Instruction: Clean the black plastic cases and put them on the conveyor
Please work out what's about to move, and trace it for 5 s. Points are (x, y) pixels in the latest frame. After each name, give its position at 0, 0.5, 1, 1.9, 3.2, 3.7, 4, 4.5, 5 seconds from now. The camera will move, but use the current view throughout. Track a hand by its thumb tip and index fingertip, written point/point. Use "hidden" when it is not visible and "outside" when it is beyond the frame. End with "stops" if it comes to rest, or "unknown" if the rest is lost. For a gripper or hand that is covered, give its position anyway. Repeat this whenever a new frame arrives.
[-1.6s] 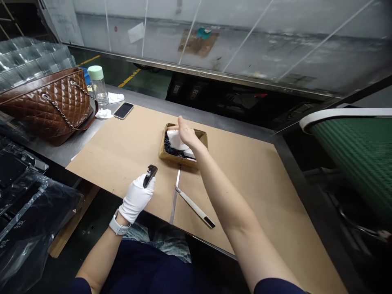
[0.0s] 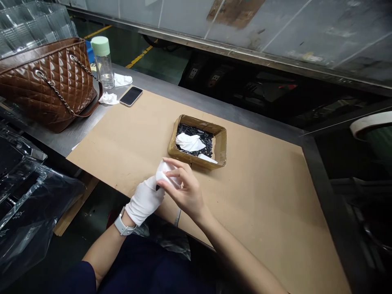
black ribbed plastic case: hidden (163, 178) (164, 181) (158, 180) (194, 208) (200, 214) (196, 219) (188, 229) (171, 219)
white sponge block: (168, 174) (174, 161) (175, 166) (171, 164) (224, 211) (227, 238) (218, 225) (210, 230) (193, 210)
right hand: (161, 175)/(168, 175) (166, 169)/(170, 173) (165, 172)/(171, 173) (158, 176)/(164, 175) (245, 202)/(230, 199) (223, 253)/(230, 253) (210, 233)/(225, 238) (218, 240)/(220, 236) (183, 225)/(182, 223)

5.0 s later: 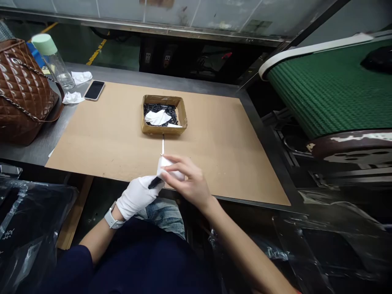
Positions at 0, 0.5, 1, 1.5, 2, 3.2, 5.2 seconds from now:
black ribbed plastic case: (156, 182) (144, 168) (159, 189) (170, 205) (105, 194) (89, 208) hidden
white sponge block: (170, 169) (170, 125) (173, 116) stops
orange air blow gun: outside outside outside outside (184, 219) (131, 209) hidden
left hand: (163, 183)/(163, 186) (152, 175)/(151, 172) (165, 188)/(166, 182) (177, 201)/(175, 190) (107, 199)/(109, 194) (85, 191)/(92, 198) outside
right hand: (160, 177)/(160, 177) (164, 127)/(170, 124) (266, 228)/(273, 230) (260, 265)/(272, 283) (184, 227)/(173, 217) (132, 211)/(142, 223) unknown

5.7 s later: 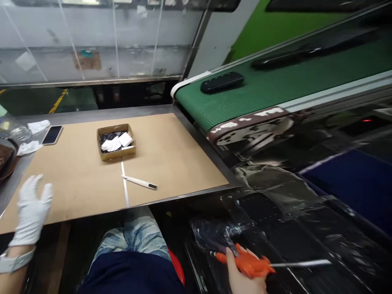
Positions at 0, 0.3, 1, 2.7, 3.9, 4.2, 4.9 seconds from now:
black ribbed plastic case: (222, 82) (222, 82) (214, 82) (100, 175) (87, 181) (84, 182) (96, 175)
white cloth: (111, 145) (111, 145) (111, 145) hidden (104, 167) (106, 167) (111, 162)

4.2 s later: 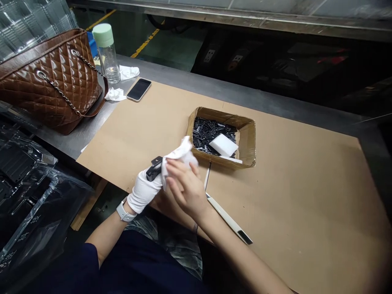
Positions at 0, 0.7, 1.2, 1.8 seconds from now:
black ribbed plastic case: (155, 168) (172, 170) (166, 173) (157, 176)
white cloth: (178, 158) (187, 156) (178, 158) (173, 178)
left hand: (168, 175)/(168, 164) (179, 172)/(180, 169) unknown
right hand: (168, 180)/(162, 168) (183, 175)/(179, 157) (173, 171)/(164, 154) (172, 174)/(159, 169)

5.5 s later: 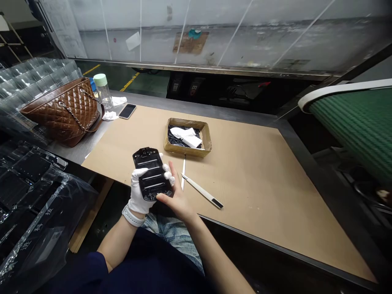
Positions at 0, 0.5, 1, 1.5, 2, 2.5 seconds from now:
black ribbed plastic case: (153, 174) (149, 172) (145, 170) (143, 171) (137, 163) (159, 173)
white utility knife: (203, 191) (203, 191) (203, 191) (203, 191) (203, 191) (192, 180)
left hand: (144, 167)/(160, 158) (145, 170)/(155, 162) (135, 162)/(147, 153) (139, 166)/(143, 155) (125, 155)/(138, 153) (161, 173)/(160, 168)
right hand: (154, 193)/(166, 161) (154, 183)/(162, 164) (155, 179)/(161, 162) (160, 174)/(159, 165) (186, 148)/(182, 142) (191, 170)/(192, 170)

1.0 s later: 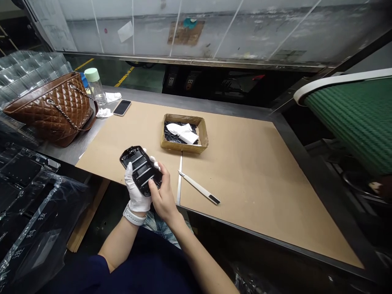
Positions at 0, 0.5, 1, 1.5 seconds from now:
black ribbed plastic case: (141, 170) (139, 171) (133, 162) (155, 172)
white utility knife: (200, 188) (200, 188) (200, 188) (190, 177)
left hand: (130, 162)/(143, 152) (135, 166)/(139, 154) (120, 155)/(134, 152) (158, 172)/(157, 167)
right hand: (152, 178)/(157, 161) (157, 174)/(156, 164) (183, 146)/(179, 139) (189, 168)/(190, 167)

